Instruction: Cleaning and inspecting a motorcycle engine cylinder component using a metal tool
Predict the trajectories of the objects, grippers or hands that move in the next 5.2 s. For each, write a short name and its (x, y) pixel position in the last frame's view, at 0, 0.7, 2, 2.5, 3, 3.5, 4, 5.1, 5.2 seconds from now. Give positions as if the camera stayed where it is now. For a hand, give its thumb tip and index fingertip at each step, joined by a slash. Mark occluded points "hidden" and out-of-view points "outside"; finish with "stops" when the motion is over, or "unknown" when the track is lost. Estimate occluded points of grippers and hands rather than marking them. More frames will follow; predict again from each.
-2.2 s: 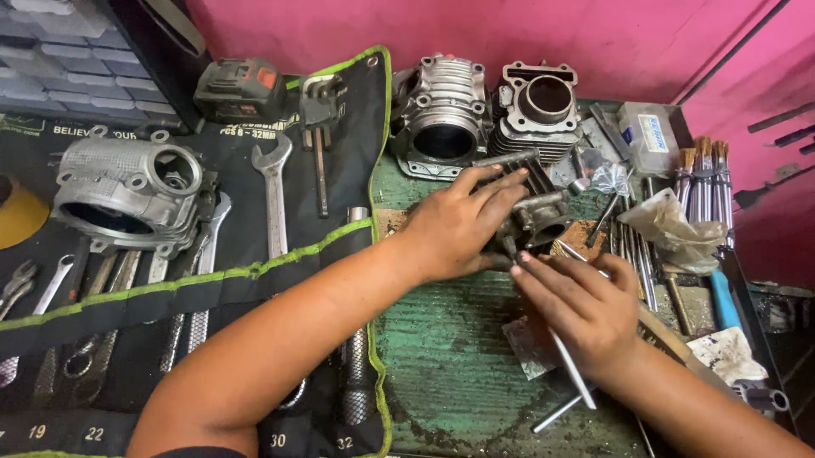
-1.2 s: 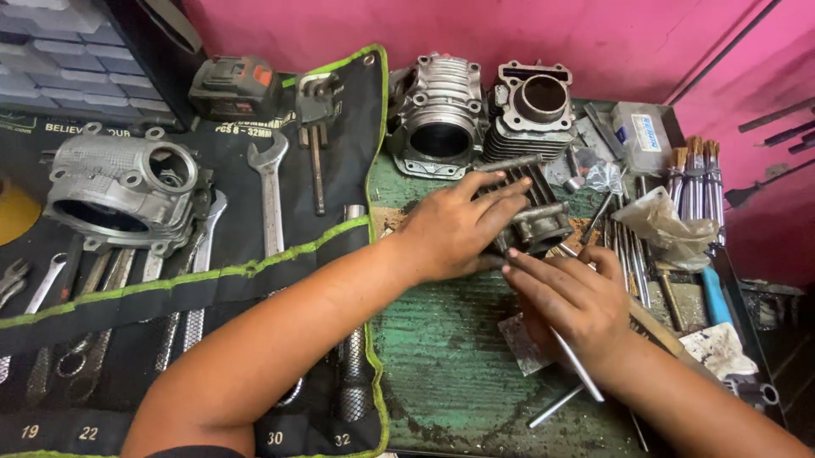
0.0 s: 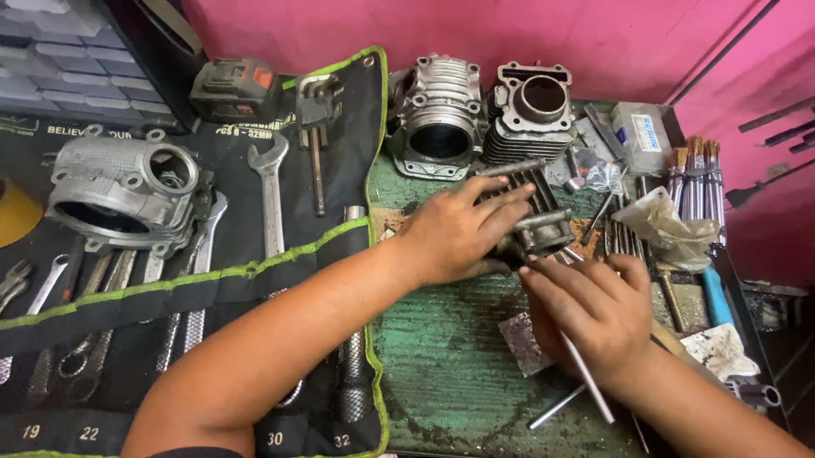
dark finned engine cylinder: (528, 214) (529, 211) (526, 205) (515, 220) (518, 226) (522, 234) stops
thin metal-handled brush: (569, 346) (552, 338) (606, 308) (607, 304) (570, 324) (547, 333) (547, 336) (553, 328) (542, 329)
left hand: (509, 262)/(525, 204) (501, 261)/(530, 195) (519, 247)/(520, 186) (508, 221)/(501, 168) (500, 196)/(505, 172) (513, 211)/(518, 182) stops
right hand: (530, 289)/(526, 274) (524, 276)/(514, 264) (563, 249)/(567, 245) (557, 260)/(558, 251) (534, 288)/(529, 283) (523, 294)/(515, 286) (512, 301)/(511, 284) (514, 296)/(515, 272) (510, 297)/(511, 276)

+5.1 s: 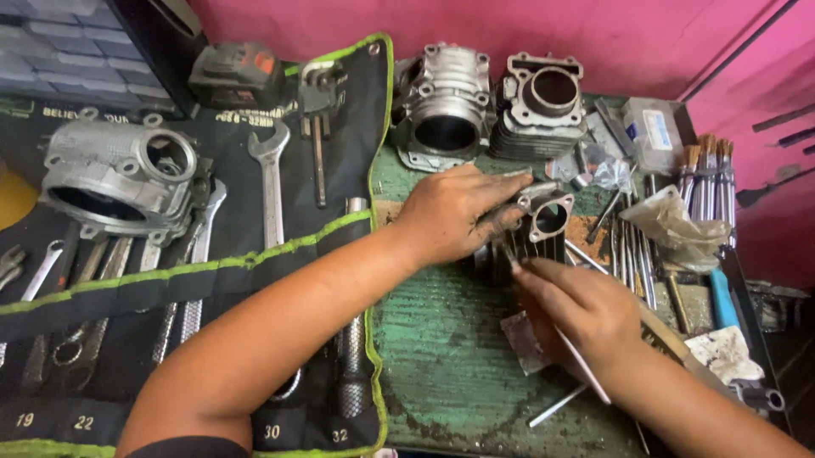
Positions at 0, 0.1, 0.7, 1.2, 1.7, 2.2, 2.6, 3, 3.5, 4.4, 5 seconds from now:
thin metal-handled brush: (556, 327) (545, 328) (538, 342) (535, 350) (548, 354) (567, 310) (572, 316) (576, 320) (566, 339) (552, 329) (559, 321)
right hand: (517, 293)/(519, 270) (513, 295)/(515, 273) (504, 300)/(506, 286) (500, 306)/(504, 296) (511, 315)/(516, 292) (533, 270)/(532, 260) (529, 277)/(530, 268) (530, 281)/(532, 277) (526, 294)/(523, 288) (526, 294)/(525, 278) (534, 283)/(526, 267)

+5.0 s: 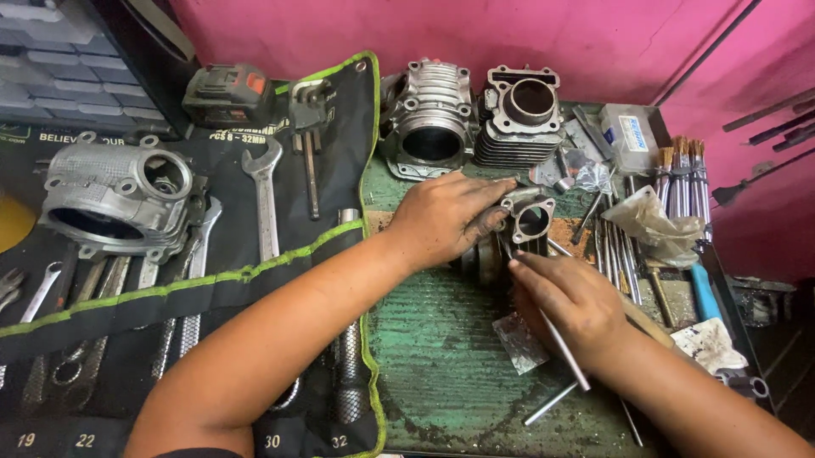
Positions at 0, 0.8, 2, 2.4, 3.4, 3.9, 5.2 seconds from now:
thin metal-handled brush: (545, 318) (539, 344) (559, 323) (569, 305) (564, 303) (566, 307) (574, 304)
left hand: (506, 212)/(512, 185) (499, 207)/(508, 177) (477, 287)/(533, 193) (475, 286)/(531, 200) (478, 285)/(531, 198) (475, 286)/(531, 204) (472, 285)/(533, 216)
right hand: (520, 283)/(511, 268) (505, 309)/(508, 290) (531, 282)/(517, 269) (540, 268)/(534, 252) (532, 266)/(534, 263) (534, 262)/(532, 256) (537, 271)/(536, 252)

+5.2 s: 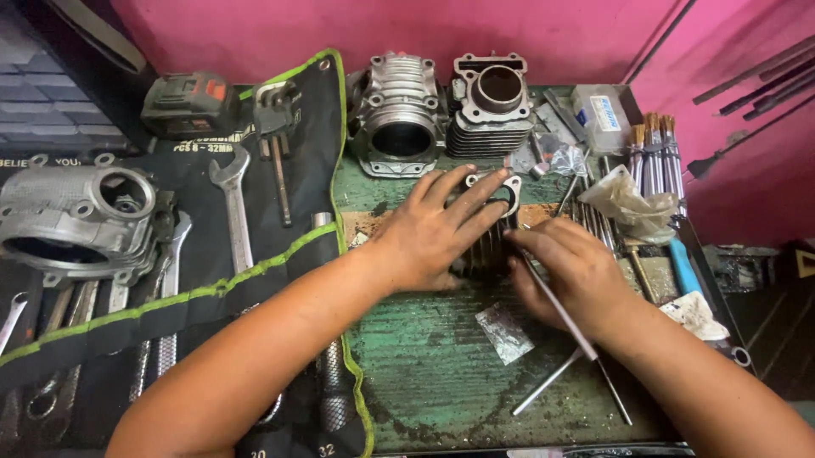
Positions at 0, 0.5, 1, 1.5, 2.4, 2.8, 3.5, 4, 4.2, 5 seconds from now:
thin metal-handled brush: (550, 293) (570, 287) (559, 277) (556, 276) (584, 269) (611, 243) (612, 227) (588, 247) (570, 258) (581, 251)
left hand: (452, 280)/(503, 207) (452, 281)/(503, 203) (454, 277)/(499, 196) (451, 272)/(499, 198) (461, 282)/(506, 198) (464, 283)/(506, 194) (469, 288)/(506, 194) stops
right hand: (512, 262)/(510, 243) (524, 250)/(524, 240) (516, 236)/(514, 224) (511, 240)/(513, 237) (522, 242)/(525, 242) (537, 225)/(536, 220) (543, 209)/(540, 209) (526, 219)/(529, 210) (520, 227)/(521, 220) (521, 223)/(523, 214)

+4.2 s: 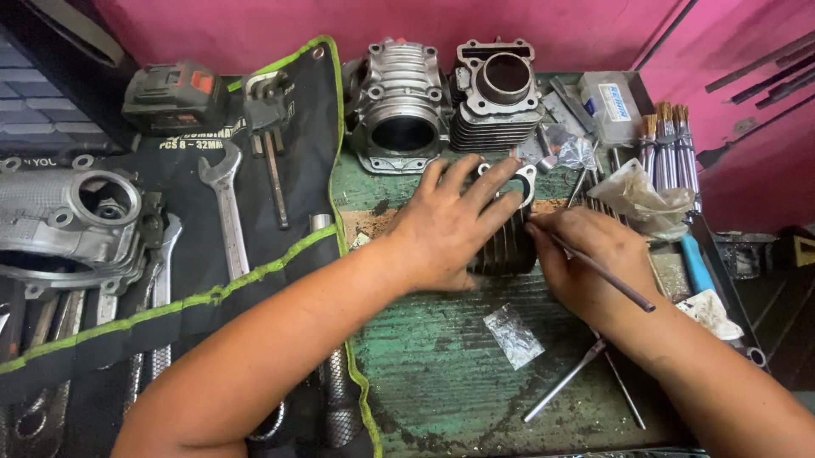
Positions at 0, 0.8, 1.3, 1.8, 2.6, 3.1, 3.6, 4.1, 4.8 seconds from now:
dark finned engine cylinder: (504, 221) (506, 221) (503, 212) stops
thin metal-handled brush: (588, 262) (600, 255) (576, 272) (570, 279) (573, 276) (570, 277) (561, 298) (559, 295) (574, 282)
left hand: (480, 291)/(520, 192) (477, 289)/(522, 194) (480, 285)/(525, 176) (470, 276)/(519, 173) (474, 281)/(517, 177) (478, 234)/(517, 188) (480, 243)/(522, 202) (476, 278)/(521, 193) (487, 281)/(526, 178)
right hand: (534, 228)/(535, 221) (536, 224)/(538, 215) (535, 227)/(525, 215) (536, 230)/(522, 220) (530, 240)/(520, 230) (528, 244)/(523, 231) (524, 258)/(519, 243) (521, 252)/(521, 240) (516, 240)/(513, 225)

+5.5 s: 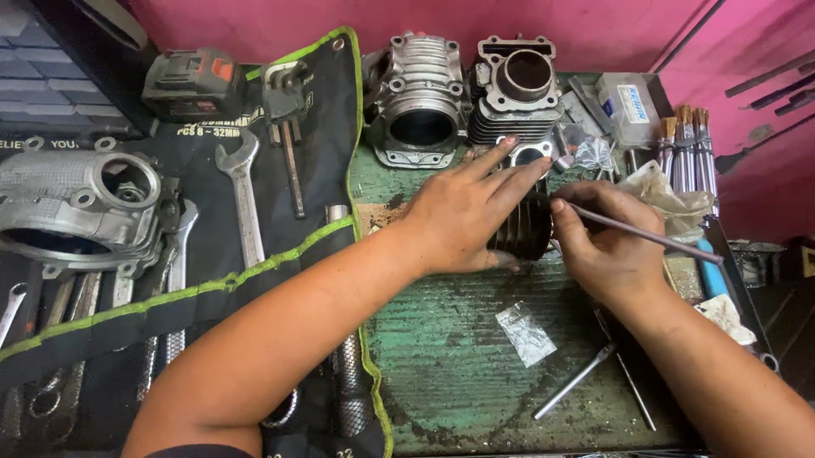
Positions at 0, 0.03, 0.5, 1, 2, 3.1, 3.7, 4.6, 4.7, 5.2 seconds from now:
thin metal-handled brush: (634, 230) (635, 230) (597, 262) (595, 248) (584, 262) (574, 279) (634, 296) (601, 295) (597, 296) (569, 326)
left hand: (517, 272)/(542, 161) (518, 272)/(542, 160) (511, 273)/(545, 160) (500, 273)/(547, 166) (501, 272)/(545, 167) (502, 273)/(546, 166) (507, 273)/(546, 163) (487, 274)/(537, 176) stops
right hand: (557, 201)/(558, 200) (558, 201)/(559, 198) (537, 221)/(538, 210) (534, 224)/(542, 235) (525, 234)/(526, 225) (525, 248)/(517, 238) (567, 264)/(549, 270) (562, 266)/(566, 253) (555, 268)/(562, 253) (523, 288)/(542, 280)

